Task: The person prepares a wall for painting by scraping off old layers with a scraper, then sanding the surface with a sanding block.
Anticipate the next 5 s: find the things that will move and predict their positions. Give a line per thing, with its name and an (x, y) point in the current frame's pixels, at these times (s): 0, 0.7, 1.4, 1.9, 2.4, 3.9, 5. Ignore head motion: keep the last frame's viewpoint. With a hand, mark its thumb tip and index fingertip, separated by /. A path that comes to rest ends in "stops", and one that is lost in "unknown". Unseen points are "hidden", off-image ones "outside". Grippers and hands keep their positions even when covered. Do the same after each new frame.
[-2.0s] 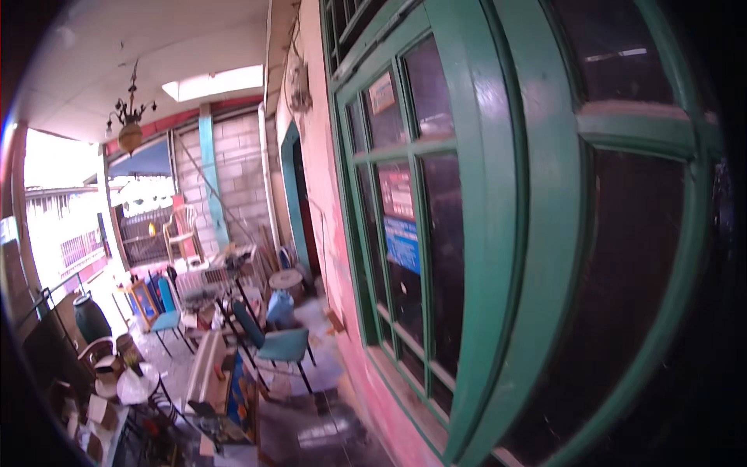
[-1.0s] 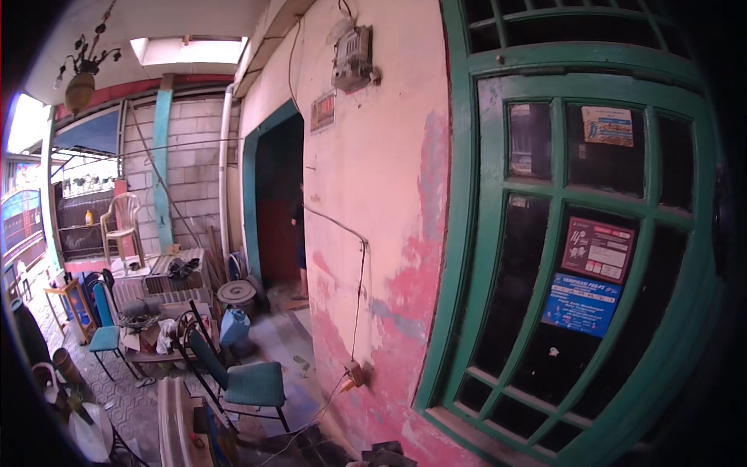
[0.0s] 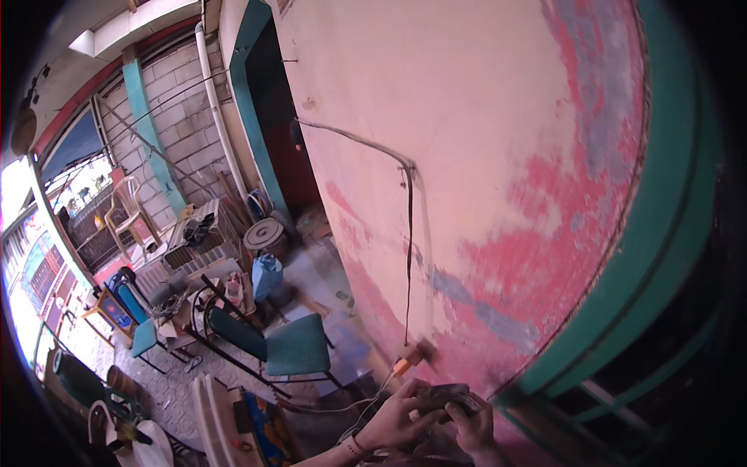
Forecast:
black extension cord with socket: (410, 216) (419, 197) (326, 200) (288, 185) (290, 183) (332, 166) (306, 158)
metal scraper with wooden handle: (448, 393) (464, 399) hidden hidden hidden hidden (427, 356)
folded dark sandpaper pad: (460, 404) (503, 396) hidden hidden hidden hidden (412, 374)
left hand: (441, 415)/(444, 400) (424, 220)/(412, 196) (328, 131)/(339, 124) (290, 92)/(296, 95) (275, 90)/(283, 100) (307, 65)/(313, 71) (386, 372)/(404, 375)
right hand: (446, 406)/(441, 397) (470, 392)/(481, 384) (465, 390)/(483, 382) (459, 392)/(482, 383) (461, 399)/(486, 387) (471, 389)/(479, 381) (413, 370)/(429, 371)

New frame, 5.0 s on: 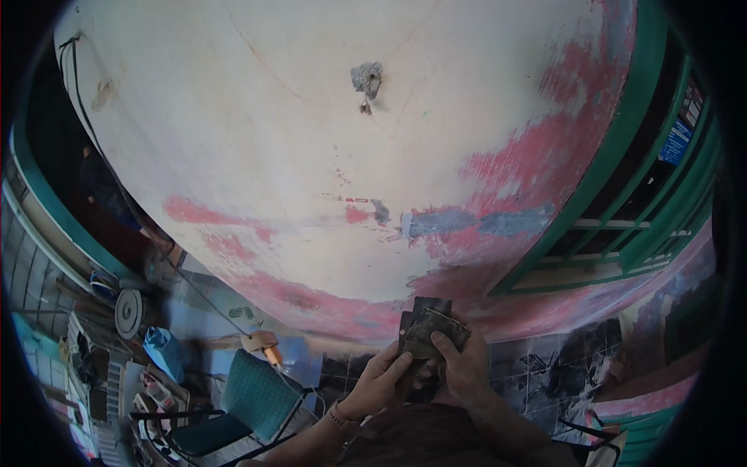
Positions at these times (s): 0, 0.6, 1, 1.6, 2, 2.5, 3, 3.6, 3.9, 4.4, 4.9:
metal scraper with wooden handle: (430, 308) (436, 315) (446, 309) (394, 326) (373, 317) (350, 311) (328, 321) (346, 321) (333, 320) stops
folded dark sandpaper pad: (434, 334) (464, 339) (471, 337) (416, 359) (457, 309) (640, 178) (429, 82) (455, 54) (440, 49) outside outside
dark sandpaper sheet: hidden hidden hidden (398, 376) (408, 362) (378, 336) (357, 341) (376, 342) (363, 338) stops
left hand: (410, 355)/(423, 341) (437, 345)/(441, 332) (447, 337)/(448, 320) (397, 362)/(397, 335) (381, 350)/(379, 342) (357, 337)/(359, 337) (338, 349)/(341, 347) (354, 349)/(357, 343) (343, 347)/(346, 343) stops
right hand: (436, 330)/(442, 317) (474, 330)/(477, 325) (471, 343)/(466, 333) (414, 359)/(412, 346) (463, 328)/(465, 309) (624, 206)/(657, 163) (421, 143)/(411, 74) (456, 92)/(444, 30) (447, 90)/(413, 48) (427, 35)/outside (469, 46)/outside

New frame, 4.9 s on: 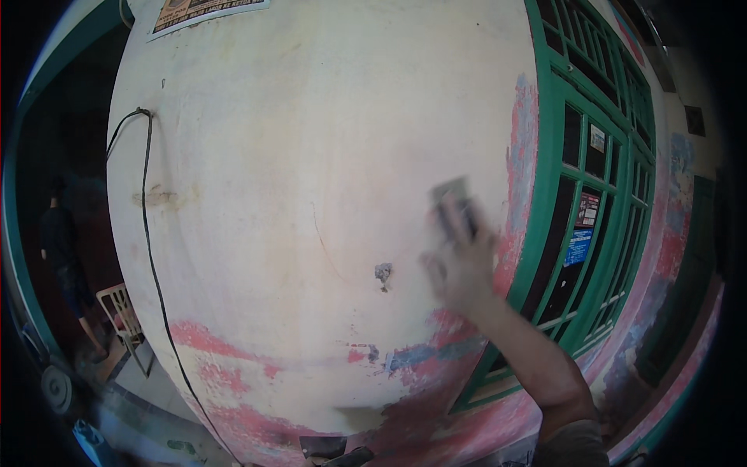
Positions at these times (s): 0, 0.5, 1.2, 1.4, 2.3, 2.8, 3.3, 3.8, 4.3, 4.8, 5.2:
metal scraper with wooden handle: (322, 446) (326, 439) (346, 421) (352, 425) (367, 431) (375, 434) (368, 432) (362, 434) (379, 447) stops
folded dark sandpaper pad: (454, 208) (453, 218) (372, 425) (379, 435) (394, 445) (395, 457) (391, 450) (392, 453) (402, 446) (404, 454) (408, 457)
left hand: (334, 465)/(336, 466) (339, 456)/(340, 456) (367, 442)/(360, 433) (366, 449)/(364, 434) (374, 450)/(375, 449) (380, 454)/(381, 452) (380, 453)/(378, 454) (374, 453)/(374, 454) outside/(401, 458) outside/(402, 452) outside/(397, 455)
right hand: (432, 245)/(434, 203) (441, 224)/(478, 173) (369, 435)/(380, 404) (366, 460)/(372, 427) (390, 466)/(398, 441) (409, 450)/(421, 429) (389, 458)/(400, 430) (400, 464)/(410, 427) (410, 458)/(411, 427) (426, 450)/(410, 429) outside/(412, 432)

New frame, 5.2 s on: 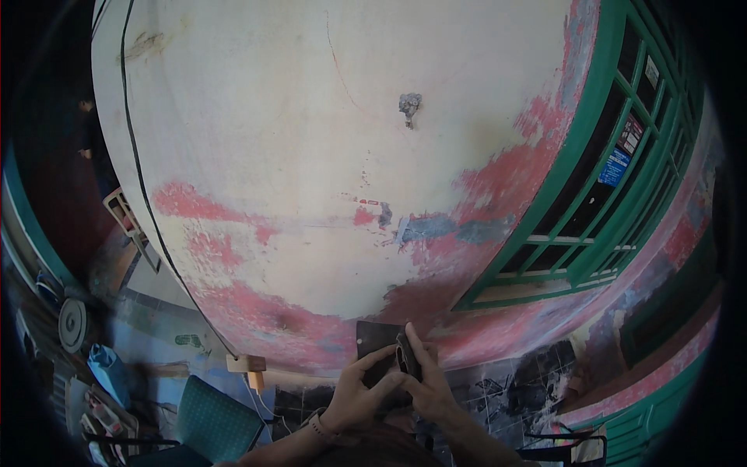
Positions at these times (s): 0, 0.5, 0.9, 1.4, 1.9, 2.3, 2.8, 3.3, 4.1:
metal scraper with wooden handle: (375, 341) (389, 332) (381, 331) (384, 333) (324, 190) outside outside outside outside
folded dark sandpaper pad: (406, 356) (403, 360) (389, 362) (395, 369) (543, 133) (515, 34) (547, 39) (536, 66) (532, 69)
left hand: (400, 374)/(395, 352) (382, 354)/(400, 350) (377, 355)/(389, 344) (388, 362)/(382, 332) (355, 230)/(278, 115) outside outside outside outside
right hand: (401, 373)/(415, 325) (404, 373)/(422, 329) (400, 369)/(403, 345) (397, 369)/(399, 363) (521, 141)/(545, 133) (493, 51)/(514, 33) (534, 62)/(543, 38) (508, 92)/(531, 64) (517, 105)/(526, 71)

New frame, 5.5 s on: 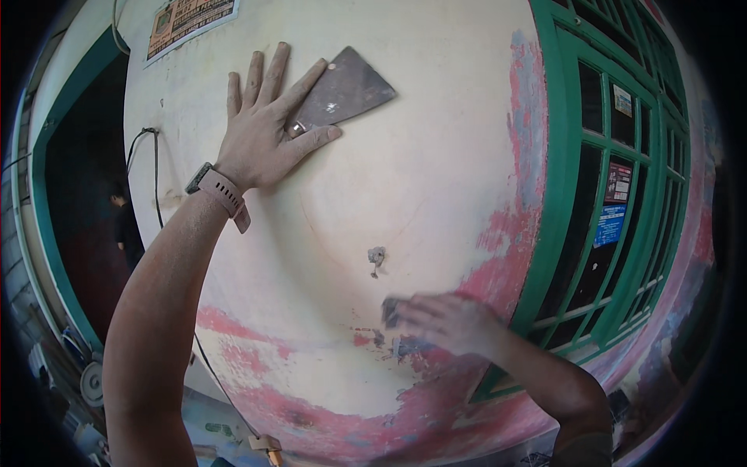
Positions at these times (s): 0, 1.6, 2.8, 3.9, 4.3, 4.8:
folded dark sandpaper pad: (399, 313) (483, 219) (480, 250) (385, 323) (392, 301) (379, 332)
right hand: (428, 319)/(406, 308) (467, 272)/(459, 244) (462, 272)/(473, 246) (398, 322)/(379, 313) (400, 306)/(390, 287) (379, 337)/(364, 328)

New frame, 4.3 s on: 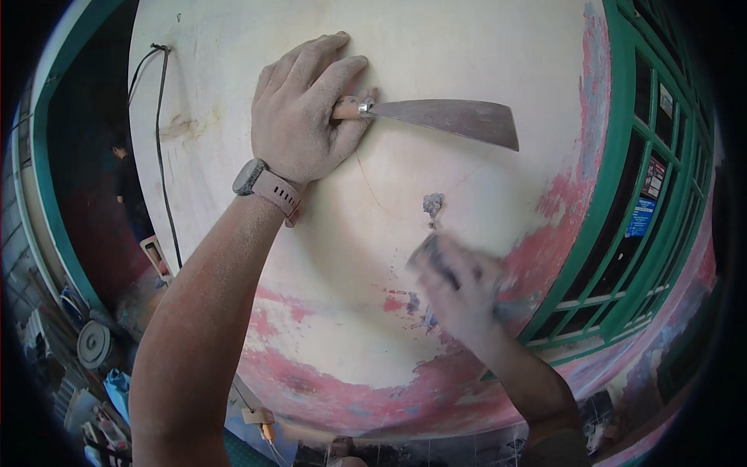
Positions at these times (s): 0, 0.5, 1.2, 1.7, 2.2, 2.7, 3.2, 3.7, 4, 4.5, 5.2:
metal scraper with wooden handle: (432, 117) (431, 117) (432, 117) (431, 118) (433, 116) (432, 113) (424, 121) (426, 122) (423, 116) (431, 102) (347, 102)
folded dark sandpaper pad: (434, 262) (415, 297) (508, 212) (519, 207) (520, 226) (527, 223) (541, 208) (559, 183) (437, 317) (377, 368) (393, 362)
right hand: (440, 268)/(436, 245) (413, 303)/(400, 291) (471, 243)/(475, 219) (498, 234)/(503, 207) (480, 254)/(487, 228) (495, 260)/(500, 231) (507, 235)/(519, 206) (536, 215)/(546, 185) (447, 329)/(436, 308) (383, 374)/(371, 360) (402, 370)/(392, 357)

